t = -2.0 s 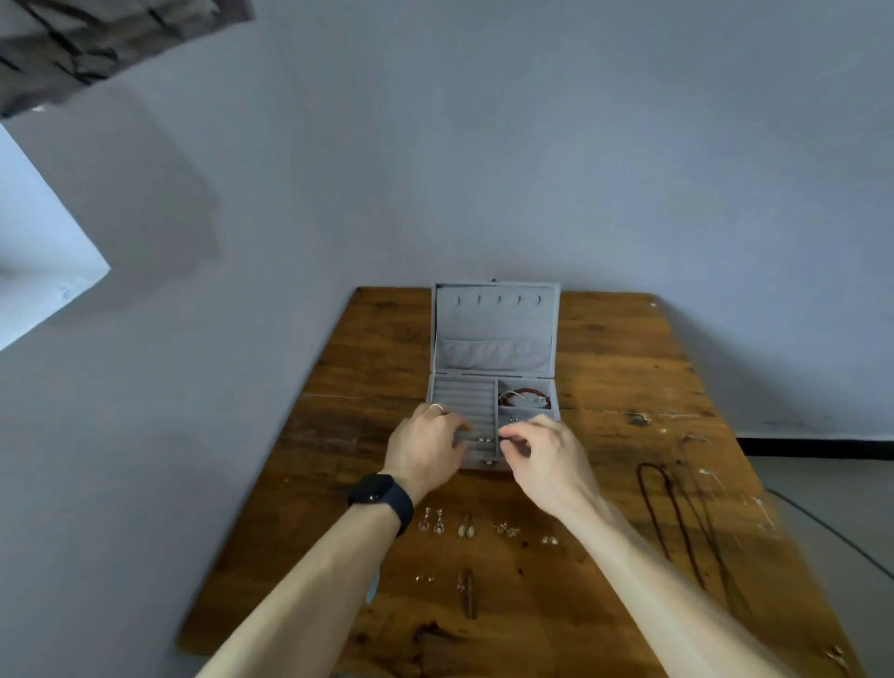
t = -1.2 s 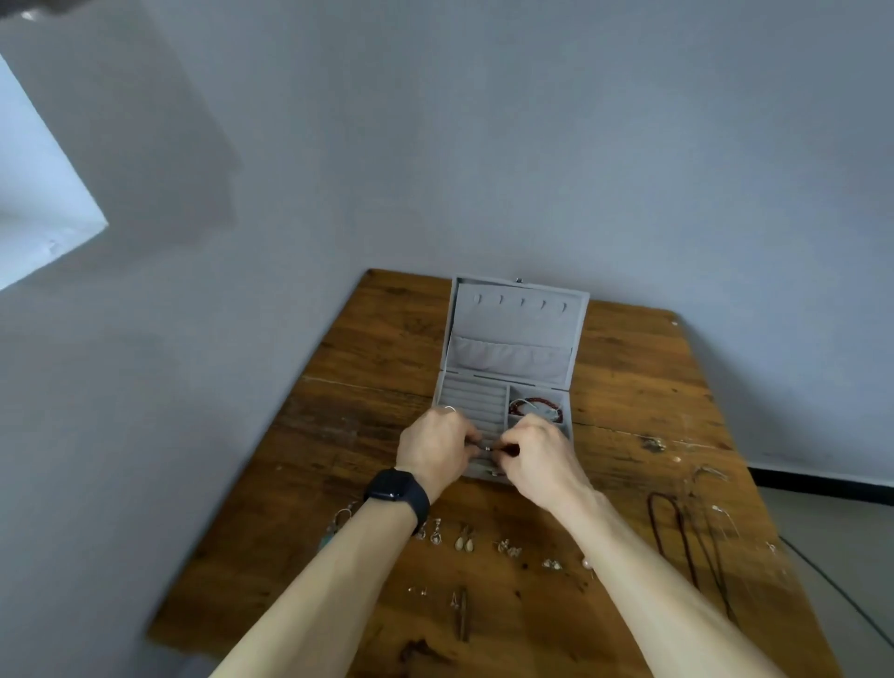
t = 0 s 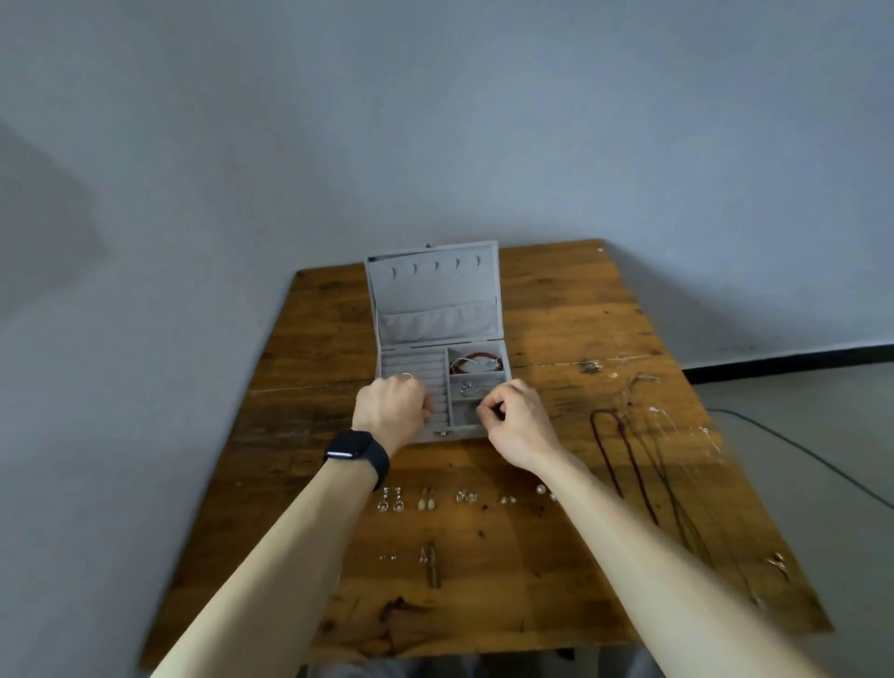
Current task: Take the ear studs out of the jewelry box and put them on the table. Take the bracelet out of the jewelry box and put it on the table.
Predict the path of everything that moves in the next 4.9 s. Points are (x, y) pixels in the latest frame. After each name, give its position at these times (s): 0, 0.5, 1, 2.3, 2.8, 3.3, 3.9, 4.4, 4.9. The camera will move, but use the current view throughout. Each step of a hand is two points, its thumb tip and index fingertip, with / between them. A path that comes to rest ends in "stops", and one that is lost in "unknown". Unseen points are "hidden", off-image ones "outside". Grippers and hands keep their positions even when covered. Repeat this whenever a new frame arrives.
left hand: (426, 400)/(428, 402) (402, 417)/(405, 412) (431, 542)/(436, 539) (459, 557)/(456, 549) (457, 558)/(456, 549) (432, 474)/(427, 445) (455, 387)/(440, 353) stops
right hand: (480, 406)/(481, 409) (493, 413)/(493, 415) (490, 563)/(492, 564) (478, 566)/(479, 553) (475, 567)/(475, 549) (500, 490)/(493, 474) (492, 372)/(491, 363) (455, 355)/(449, 347) (497, 326)/(494, 329)

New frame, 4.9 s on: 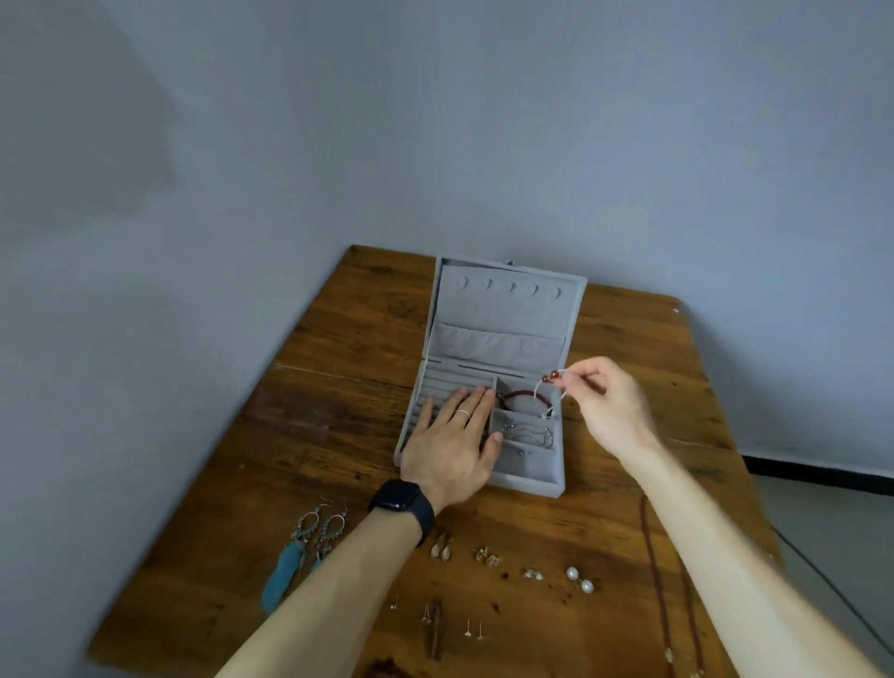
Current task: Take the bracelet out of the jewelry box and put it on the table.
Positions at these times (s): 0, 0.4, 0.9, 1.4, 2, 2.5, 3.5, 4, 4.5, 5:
silver charm bracelet with red beads: (549, 393) (643, 473) (701, 546) (630, 481) (601, 465) stops
red bead bracelet: (525, 403) (525, 403) (532, 404) (544, 422) (552, 465) (609, 520) (604, 532) stops
silver chain bracelet: (527, 433) (527, 433) (527, 433) (527, 433) (527, 433) (527, 433) (527, 433) (527, 433) (527, 433) (507, 418)
left hand: (496, 426)/(489, 383) (498, 398)/(523, 378) (505, 397)/(515, 392) (533, 402)/(533, 395) (542, 444)/(544, 437) (604, 487)/(605, 487) (520, 475)/(496, 417) (519, 475)/(495, 417) (491, 441)/(478, 395) (482, 436)/(471, 393)
right hand: (567, 374)/(563, 377) (659, 444)/(648, 443) (719, 526)/(709, 516) (644, 456)/(642, 455) (632, 454)/(631, 454) (634, 525)/(631, 511) (633, 522)/(632, 510) (637, 523)/(639, 521) (577, 460)/(574, 453) (508, 415)/(496, 410)

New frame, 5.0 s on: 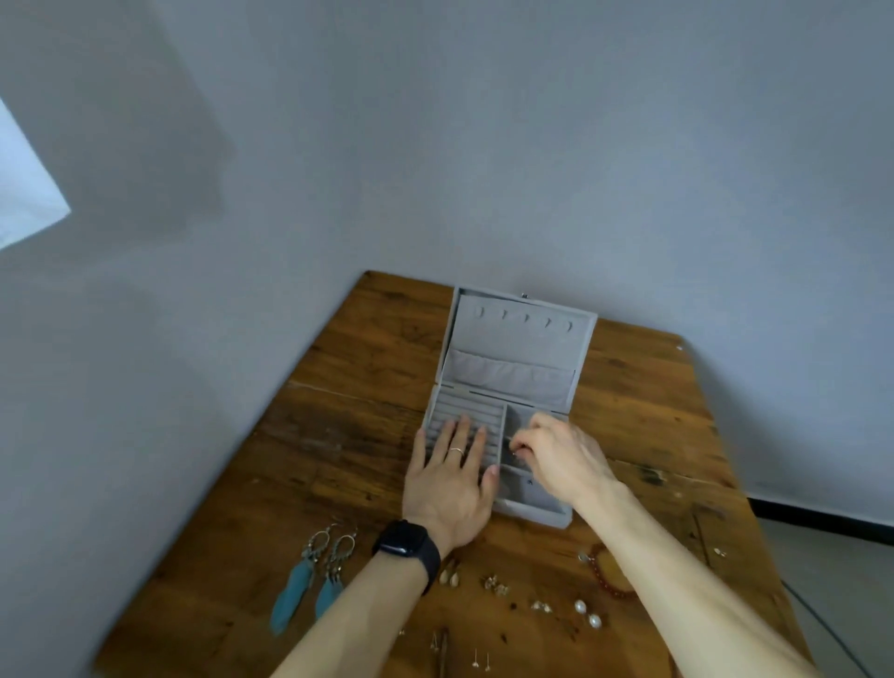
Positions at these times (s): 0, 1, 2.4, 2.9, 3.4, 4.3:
silver chain bracelet: (515, 446) (640, 491) outside outside outside outside
thin fine chain bracelet: hidden hidden hidden hidden (636, 582) outside
left hand: (494, 462)/(482, 420) (541, 445)/(541, 436) (539, 445)/(536, 443) (562, 424)/(554, 423) (644, 545)/(640, 552) outside
right hand: (517, 443)/(505, 437) (662, 479)/(653, 471) (639, 666)/(633, 651) (631, 651)/(626, 626) (667, 651)/(669, 610) outside

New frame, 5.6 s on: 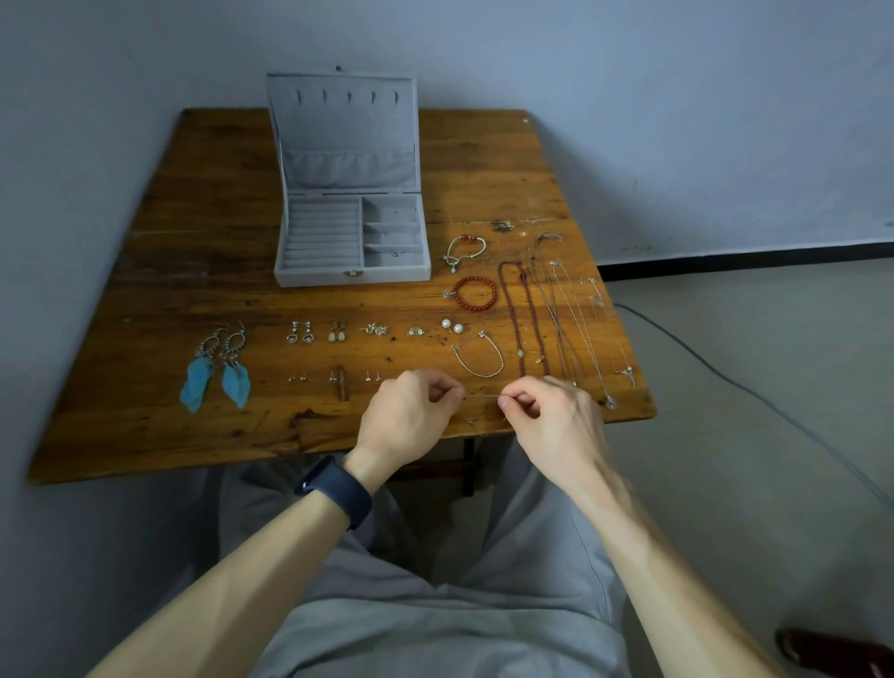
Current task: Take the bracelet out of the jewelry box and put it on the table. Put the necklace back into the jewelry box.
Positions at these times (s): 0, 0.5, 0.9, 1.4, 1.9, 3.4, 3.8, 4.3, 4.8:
dark red cord necklace: (522, 322) (522, 322) (522, 322) (522, 322) (522, 322) (548, 280) (466, 148) (404, 135) (420, 85)
left hand: (460, 385)/(460, 386) (459, 374)/(457, 371) (464, 387)/(461, 372) (451, 412)/(450, 401) (453, 409)/(449, 392) (494, 338)/(454, 260) (525, 56)/(507, 120) (358, 149)/(375, 172) (383, 111)/(385, 107)
right hand: (504, 402)/(504, 402) (507, 392)/(507, 386) (506, 397)/(508, 384) (509, 410)/(507, 394) (512, 412)/(512, 393) (570, 205)/(562, 206) (512, 4)/(505, 3) (499, 55)/(492, 59) (494, 0)/outside

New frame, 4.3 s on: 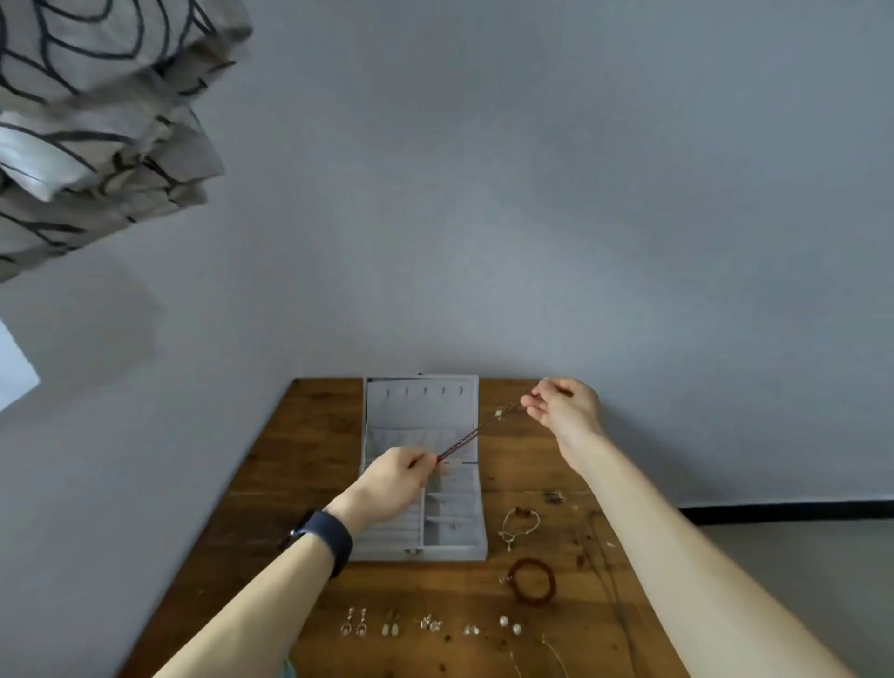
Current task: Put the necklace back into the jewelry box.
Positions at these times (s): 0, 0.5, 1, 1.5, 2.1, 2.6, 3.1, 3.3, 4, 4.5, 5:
dark red cord necklace: (468, 438) (480, 392) (479, 412) (453, 401) (458, 407) (453, 404) (456, 393) (455, 404) stops
left hand: (431, 452)/(443, 469) (450, 405)/(452, 400) (448, 419)/(444, 412) (443, 431)/(441, 424) (444, 414)/(435, 411) (447, 403)/(435, 401) (447, 391)/(439, 390) (449, 385)/(434, 370) (453, 402)/(434, 373) (446, 400)/(435, 371) (431, 398)/(424, 369)
right hand: (543, 385)/(538, 388) (536, 345)/(536, 342) (507, 358)/(507, 357) (460, 356)/(456, 354) (470, 384)/(469, 385) (465, 388)/(464, 389) (466, 388)/(465, 388) (464, 387)/(464, 388) (449, 418)/(467, 397) (451, 424)/(461, 406) (458, 422)/(461, 411)

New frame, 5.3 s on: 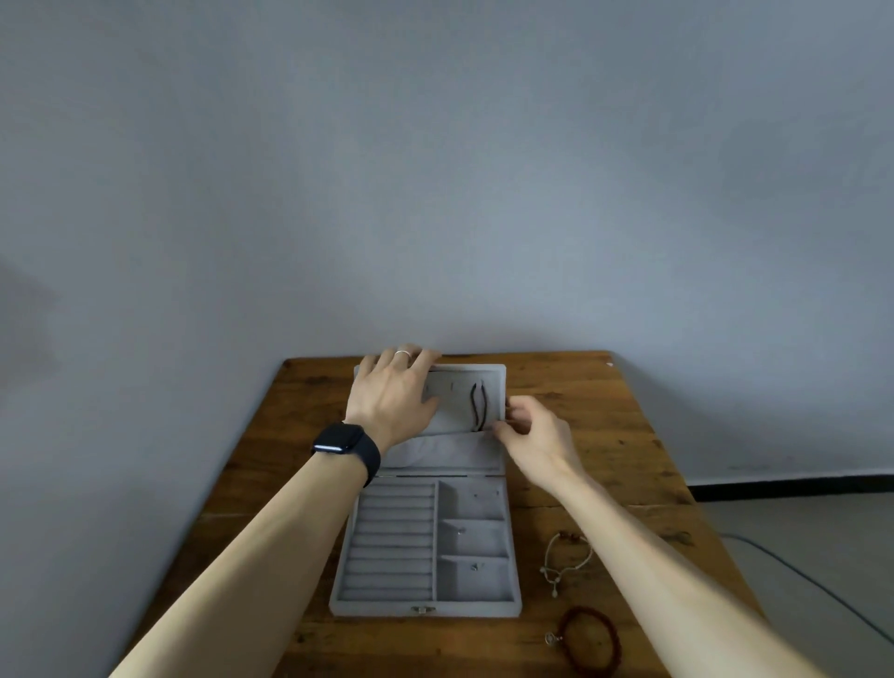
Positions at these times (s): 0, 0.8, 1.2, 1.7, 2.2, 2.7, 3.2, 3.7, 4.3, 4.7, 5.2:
cord necklace with white disc pendant: (675, 617) (675, 617) (675, 617) (676, 621) (675, 550) (632, 469) (563, 372) (496, 400) (455, 369) (426, 354) (464, 369)
left hand: (438, 391)/(436, 345) outside/(566, 574) outside outside outside/(771, 618) (773, 502)/(759, 504) (681, 421)/(673, 427) (373, 474)/(369, 493) (359, 326)/(377, 347) (352, 280)/(364, 292) (442, 350)/(437, 357)
right hand: (497, 421)/(504, 399) outside outside outside outside (836, 478)/(809, 470) (815, 386)/(804, 371) (668, 457)/(659, 447) (507, 448)/(505, 448) (453, 415)/(451, 408) (455, 375)/(453, 345)

